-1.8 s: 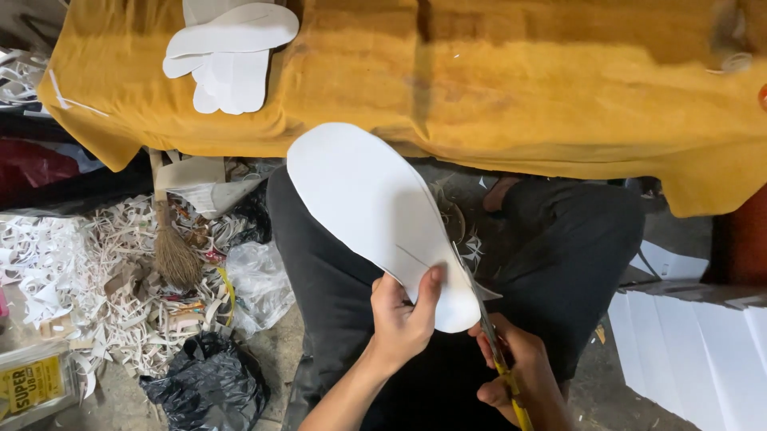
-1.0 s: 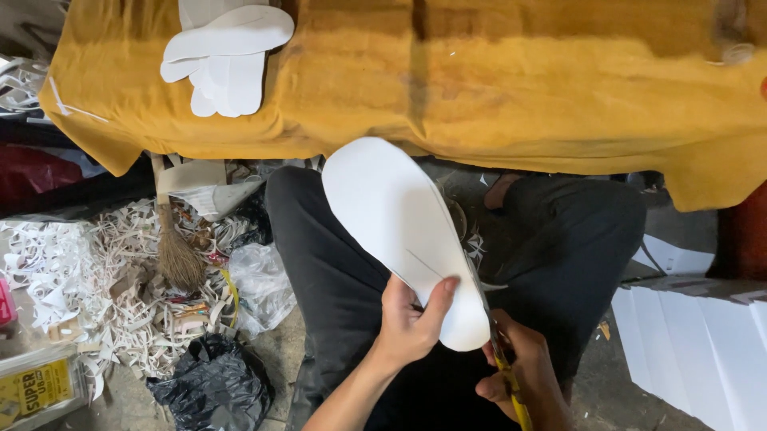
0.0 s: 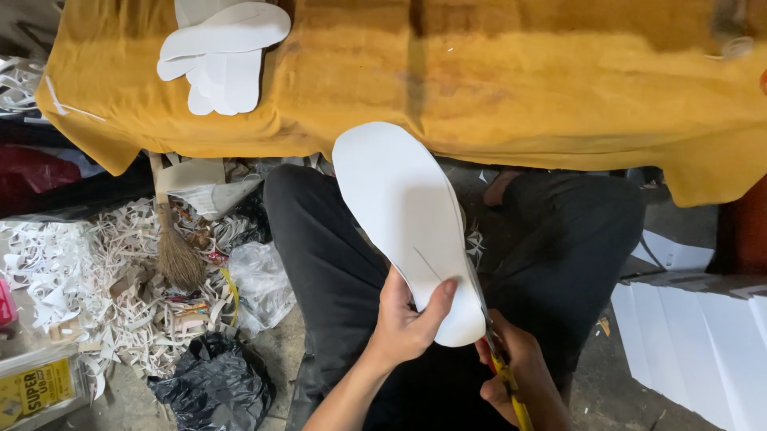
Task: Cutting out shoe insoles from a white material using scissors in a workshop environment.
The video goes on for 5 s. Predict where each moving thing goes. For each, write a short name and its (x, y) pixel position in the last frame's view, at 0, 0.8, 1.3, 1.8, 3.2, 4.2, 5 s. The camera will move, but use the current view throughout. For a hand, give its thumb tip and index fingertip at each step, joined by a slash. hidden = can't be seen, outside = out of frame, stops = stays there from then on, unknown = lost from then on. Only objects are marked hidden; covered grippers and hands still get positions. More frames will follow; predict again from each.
scissors with yellow and red handles: (493, 342) (492, 350) (486, 352) (485, 357) (491, 343) stops
white rounded insole: (411, 231) (419, 238) (407, 229) (410, 238) (433, 253) (434, 274) (442, 291)
left hand: (448, 286)/(433, 248) (447, 281)/(430, 242) (435, 254)/(424, 242) (437, 263)/(422, 241) (456, 286)/(445, 260) (447, 300)/(446, 258) (448, 258)/(441, 280)
right hand: (490, 385)/(466, 342) (486, 380)/(456, 327) (474, 384)/(466, 356) (467, 376)/(466, 353) (453, 358)/(467, 341) (464, 351)/(462, 337) (479, 331)/(467, 338)

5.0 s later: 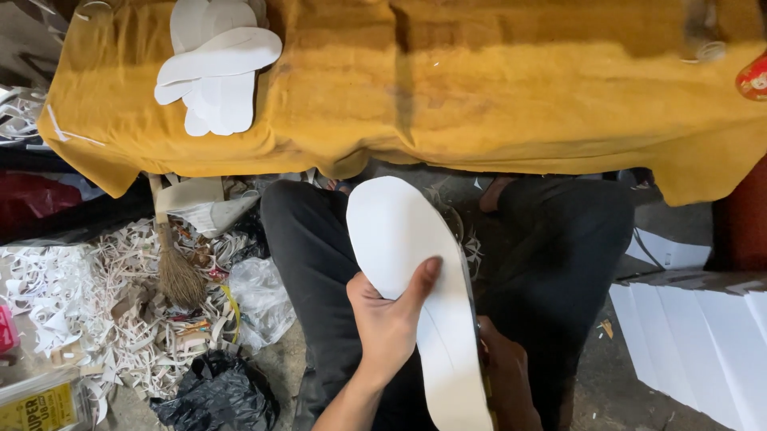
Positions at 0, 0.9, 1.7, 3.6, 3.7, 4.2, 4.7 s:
scissors with yellow and red handles: (482, 347) (482, 334) (481, 337) (485, 232) (470, 229) (459, 235) (474, 256)
white rounded insole: (429, 297) (426, 301) (424, 295) (198, 29) (196, 54) stops
left hand: (435, 265)/(430, 286) (439, 277)/(437, 278) (429, 273)/(407, 315) (219, 39)/(214, 23) (220, 40)/(228, 25) outside outside
right hand: (475, 337)/(463, 344) (478, 330)/(471, 353) (464, 375)/(468, 349) (485, 245)/(466, 248) (479, 242)/(460, 246) (754, 81)/outside outside

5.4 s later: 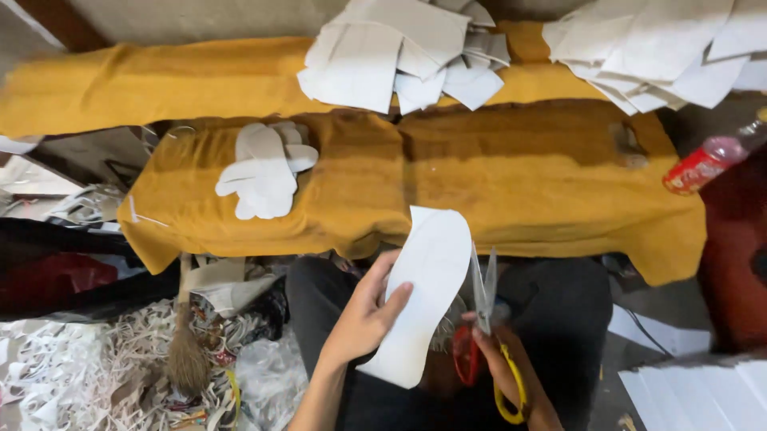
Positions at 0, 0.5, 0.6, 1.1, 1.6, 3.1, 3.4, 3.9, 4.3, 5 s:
scissors with yellow and red handles: (487, 329) (510, 331) (510, 331) (479, 341) (473, 366) (484, 388) (484, 387) (485, 386) (485, 389) (493, 377)
white sheet with traced insole outline: (422, 287) (437, 359) (415, 362) (400, 368) (423, 370) (418, 365) (421, 364) (426, 363) (426, 366) (428, 373)
left hand: (409, 281)/(417, 255) (378, 349)/(400, 335) (399, 363)/(411, 347) (482, 417)/(453, 347) (425, 328)/(424, 332) (420, 331)/(408, 331) (421, 331)/(414, 327) (424, 330)/(416, 330) (430, 332)/(411, 350) (444, 336)/(431, 343)
right hand: (476, 328)/(464, 319) (481, 330)/(488, 344) (482, 324)/(484, 319) (450, 340)/(451, 338) (447, 368)/(445, 355) (479, 417)/(463, 389) (478, 419)/(465, 386) (479, 417)/(465, 386) (473, 424)/(467, 391) (475, 404)/(473, 374)

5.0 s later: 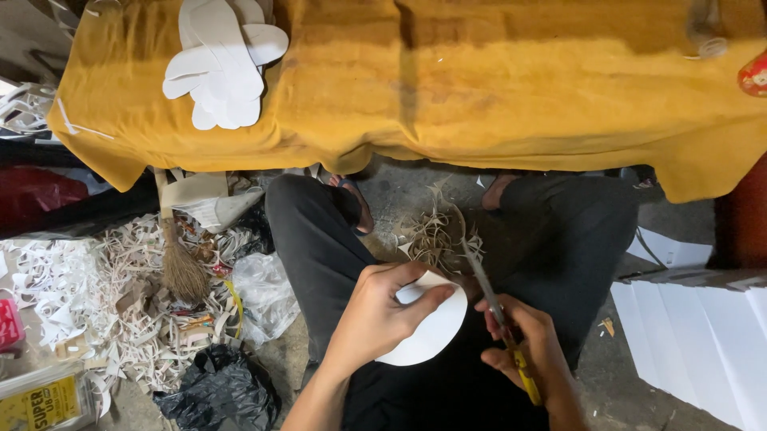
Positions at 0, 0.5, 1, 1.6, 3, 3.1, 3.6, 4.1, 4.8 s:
scissors with yellow and red handles: (501, 321) (515, 287) (481, 312) (454, 326) (456, 325) (458, 325) (464, 322) (474, 318) (478, 320)
white sheet with traced insole outline: (429, 326) (427, 265) (369, 274) (361, 281) (362, 286) (359, 284) (368, 281) (377, 277) (341, 255)
left hand: (450, 288)/(433, 295) (402, 307)/(408, 324) (429, 284)/(412, 262) (421, 270)/(418, 306) (422, 261)/(430, 311) (424, 261)/(427, 302) (438, 269)/(436, 304) (454, 282)/(456, 308) (430, 277)/(432, 272)
right hand: (479, 352)/(477, 314) (481, 289)/(475, 293) (453, 320)/(449, 312) (445, 362)/(436, 334) (446, 370)/(442, 329) (449, 368)/(444, 332) (447, 362)/(449, 324) (457, 361)/(455, 319) (458, 367)/(459, 311)

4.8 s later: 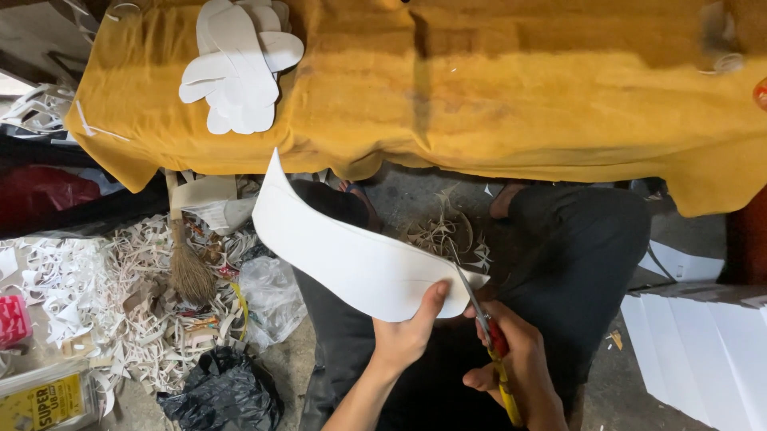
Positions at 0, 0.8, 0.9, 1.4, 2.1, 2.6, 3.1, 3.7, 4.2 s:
white sheet with traced insole outline: (354, 261) (365, 243) (378, 242) (390, 237) (360, 240) (371, 233) (399, 231) (419, 237) (419, 239)
left hand: (442, 285)/(444, 280) (450, 288)/(444, 272) (458, 293)/(454, 277) (458, 295)/(450, 270) (435, 281)/(420, 268) (436, 278)/(412, 258) (449, 291)/(424, 254) (441, 282)/(440, 271) (442, 284)/(439, 271)
right hand: (468, 376)/(468, 320) (470, 374)/(478, 326) (471, 376)/(480, 332) (473, 370)/(485, 331) (470, 377)/(481, 345) (466, 370)/(489, 352) (472, 368)/(494, 352) (474, 380)/(485, 343) (471, 370)/(482, 348)

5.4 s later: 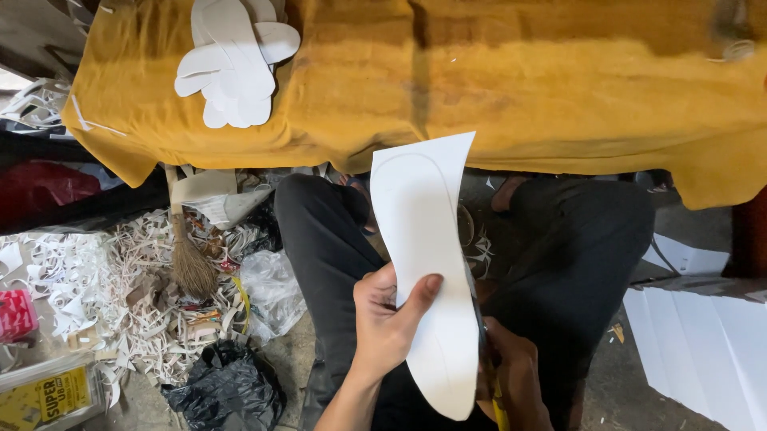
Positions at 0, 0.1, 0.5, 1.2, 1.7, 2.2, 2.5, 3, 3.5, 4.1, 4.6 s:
scissors with yellow and red handles: (484, 341) (484, 341) (489, 341) (490, 340) (493, 339) (485, 332) (486, 334) (486, 334) (485, 328) stops
white sheet with traced insole outline: (431, 269) (428, 266) (437, 277) (443, 286) (450, 299) (439, 307) (444, 313) (444, 313) (447, 322) (445, 322) (442, 334)
left hand: (434, 280)/(443, 271) (434, 278)/(442, 270) (442, 288)/(450, 280) (440, 255)/(443, 256) (450, 277)/(452, 280) (437, 266)/(420, 300) (447, 269)/(419, 306) (447, 272)/(423, 307) (450, 269)/(428, 306) (446, 266)/(433, 295) (454, 273)/(437, 303)
right hand: (476, 326)/(490, 361) (472, 338)/(475, 354) (478, 318)/(484, 349) (483, 326)/(490, 353) (478, 335)/(474, 343) (476, 350)/(465, 334) (480, 348)/(468, 340) (480, 348)/(470, 349) (478, 344)/(470, 342) (484, 352)/(474, 341) (480, 372)/(476, 341)

